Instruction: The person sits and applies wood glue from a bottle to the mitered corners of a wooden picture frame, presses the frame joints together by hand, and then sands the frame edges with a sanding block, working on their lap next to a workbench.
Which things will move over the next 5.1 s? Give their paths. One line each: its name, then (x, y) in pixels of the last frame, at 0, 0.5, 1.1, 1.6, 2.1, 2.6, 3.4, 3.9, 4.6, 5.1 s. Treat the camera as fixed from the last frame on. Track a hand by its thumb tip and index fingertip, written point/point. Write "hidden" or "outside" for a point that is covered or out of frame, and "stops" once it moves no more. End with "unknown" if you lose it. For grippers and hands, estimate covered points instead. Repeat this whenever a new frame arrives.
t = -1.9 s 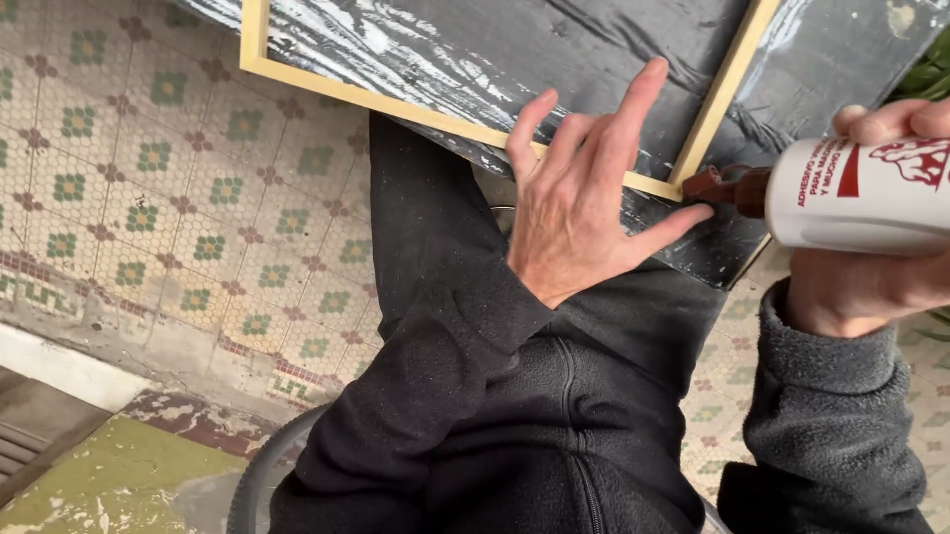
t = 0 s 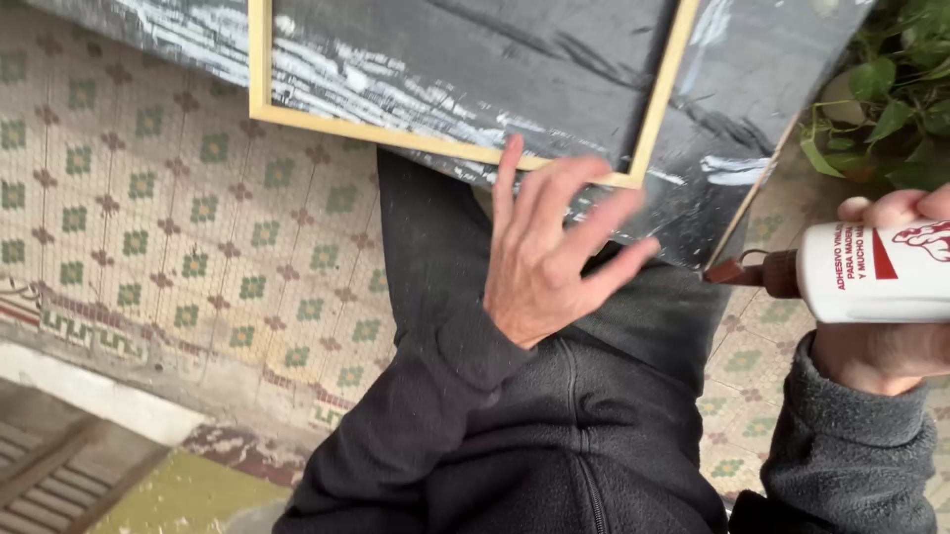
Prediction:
light wooden picture frame: (468, 59) (498, 49) (513, 81) (498, 66) (488, 101) (495, 140) (501, 153) (472, 107) (501, 63) (525, 25)
white glue bottle with brown nozzle: hidden hidden (874, 206) (852, 227) (807, 214) (761, 208) (743, 215) (820, 245) (917, 282) (892, 311)
left hand: (662, 257)/(644, 202) (581, 168)/(586, 77) (620, 211)/(585, 129) (610, 229)/(574, 167) (641, 231)/(566, 148) (633, 220)/(554, 156) (593, 221)/(558, 161) (582, 277)/(557, 214) (677, 299)/(645, 195) (615, 333)/(605, 286)

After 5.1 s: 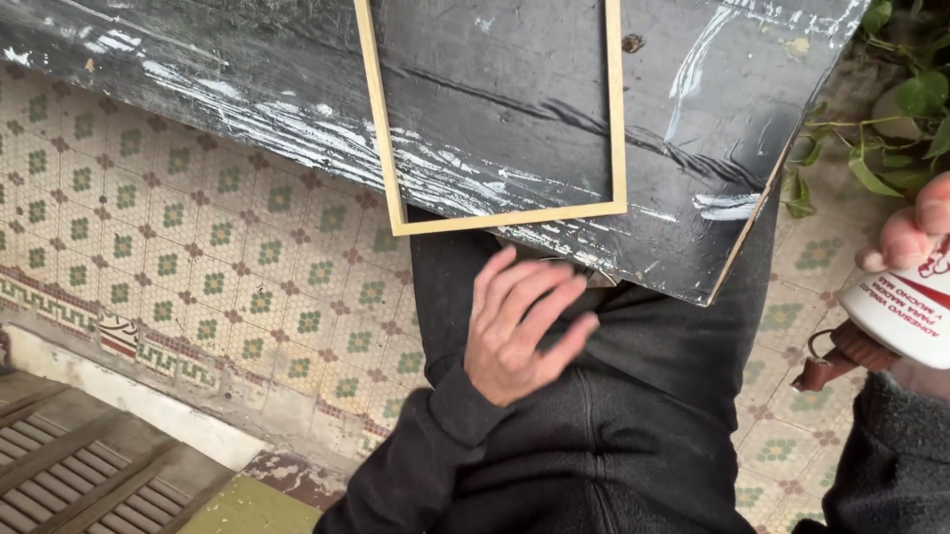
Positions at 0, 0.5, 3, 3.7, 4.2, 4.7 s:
white glue bottle with brown nozzle: (905, 304) (924, 309) hidden outside outside outside
left hand: (600, 324)/(583, 279) (653, 324)/(598, 189) (264, 182)/(324, 136) (452, 275)/(455, 291) (584, 316)/(583, 331) (584, 283)/(583, 264)

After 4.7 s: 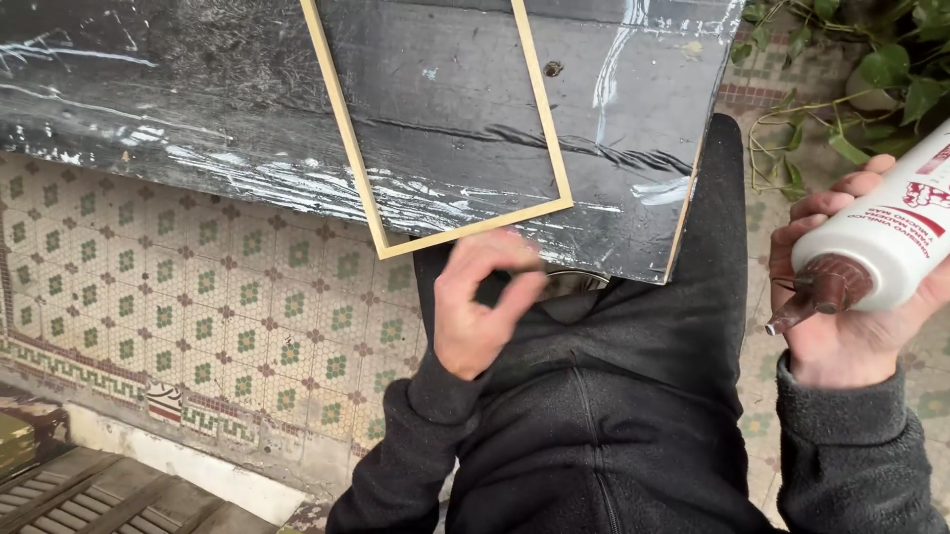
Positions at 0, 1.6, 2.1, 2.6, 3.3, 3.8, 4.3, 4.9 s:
light wooden picture frame: (430, 96) (295, 288) (293, 290) (275, 290) (174, 326) (162, 370) (228, 314) (259, 311)
white glue bottle with brown nozzle: (898, 230) hidden hidden (843, 214) outside outside outside outside
left hand: (520, 278)/(521, 262) (528, 347)/(501, 337) (533, 344)/(504, 335) (538, 346)/(516, 339) (402, 370)/(360, 376) (285, 346)/(238, 358) (309, 318)/(265, 321) (405, 428)/(339, 418)

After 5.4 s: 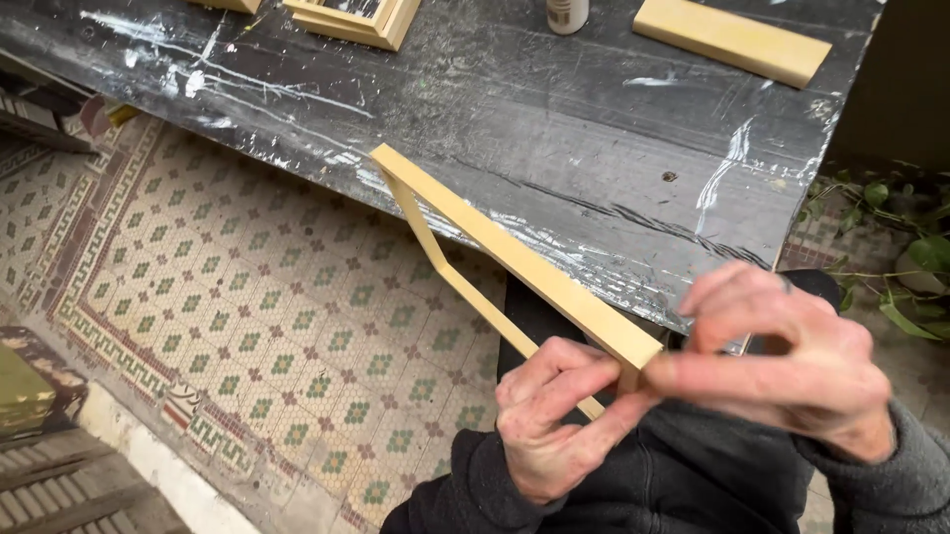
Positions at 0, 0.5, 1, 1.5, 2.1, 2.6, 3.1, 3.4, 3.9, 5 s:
light wooden picture frame: (512, 289) (521, 294) (515, 284) (527, 275) (543, 280) (568, 290) (550, 281) (544, 278) (539, 283) (537, 289)
left hand: (649, 394)/(618, 367) (689, 393)/(662, 372) (692, 378)/(669, 355) (698, 381)/(679, 358) (707, 393)/(678, 369) (715, 424)/(692, 395) (705, 403)/(678, 377) (700, 396)/(674, 372) (700, 391)/(680, 367) (691, 395)/(653, 365)
right hand: (650, 399)/(652, 350) (698, 505)/(727, 321) (711, 488)/(744, 325) (756, 518)/(715, 334) outside/(774, 361) (742, 397)/(771, 218) (771, 410)/(796, 308) (776, 498)/(739, 334) (698, 510)/(723, 343) (747, 471)/(795, 342)

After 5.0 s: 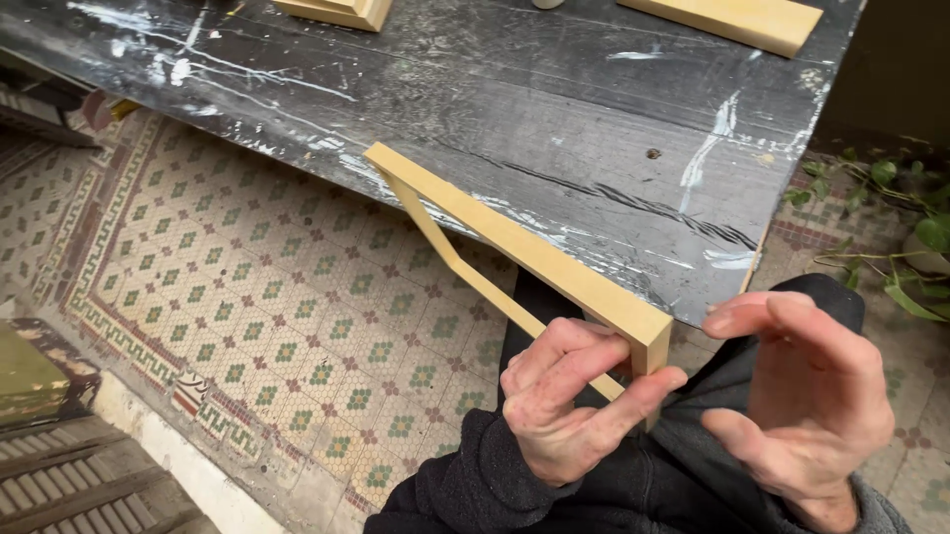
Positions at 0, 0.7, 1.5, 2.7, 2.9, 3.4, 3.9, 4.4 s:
light wooden picture frame: (520, 274) (496, 271) (558, 378) (661, 333) stops
left hand: (677, 382)/(636, 350) (634, 369)/(596, 342) (529, 402)/(509, 384) (779, 399)/(784, 303) (780, 404)/(796, 312) (777, 406)/(793, 316) (779, 403)/(784, 310) (778, 407)/(784, 317)
right hand: (731, 459)/(785, 326) (700, 488)/(855, 387) (617, 423)/(782, 340) outside/(872, 404) outside/(865, 374) outside/(823, 402) outside/(826, 385) outside/(852, 396)

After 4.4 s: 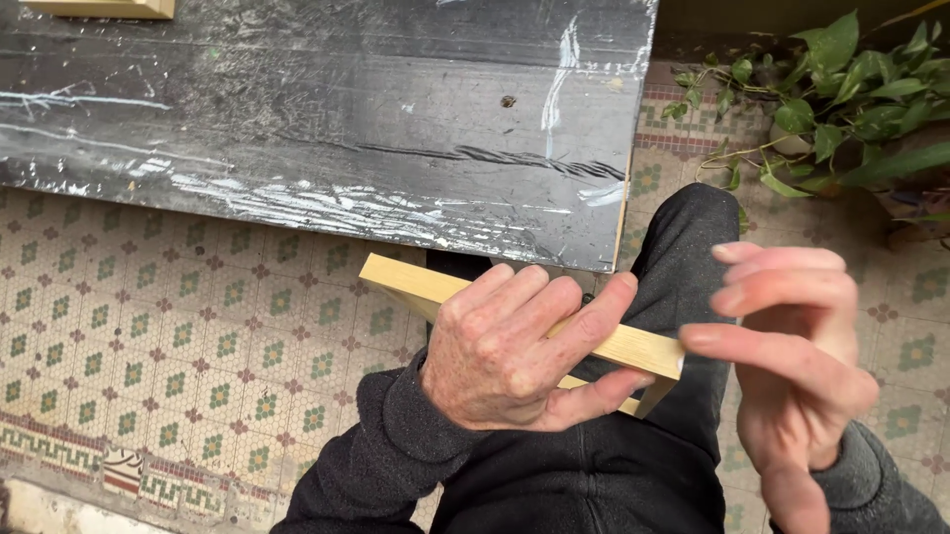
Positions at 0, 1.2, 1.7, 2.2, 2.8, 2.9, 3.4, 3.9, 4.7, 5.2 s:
light wooden picture frame: (517, 326) (510, 330) (512, 348) (476, 357) (480, 351) (475, 347) (472, 343) (475, 339) (476, 337) (531, 345)
left hand: (641, 372)/(625, 278) (554, 320)/(538, 253) (306, 310)/(333, 269) (601, 376)/(587, 304) (625, 371)/(614, 287) (619, 368)/(607, 285) (622, 383)/(619, 298) (635, 388)/(631, 304) (607, 370)/(593, 283) (351, 307)/(370, 250)
right hand: outside/(712, 334) (747, 473)/(787, 297) (683, 374)/(813, 254) (617, 393)/(712, 292) (676, 504)/(647, 331) (673, 504)/(649, 334) outside/(668, 335) outside/(667, 371) (745, 519)/(713, 330) (669, 373)/(812, 250)

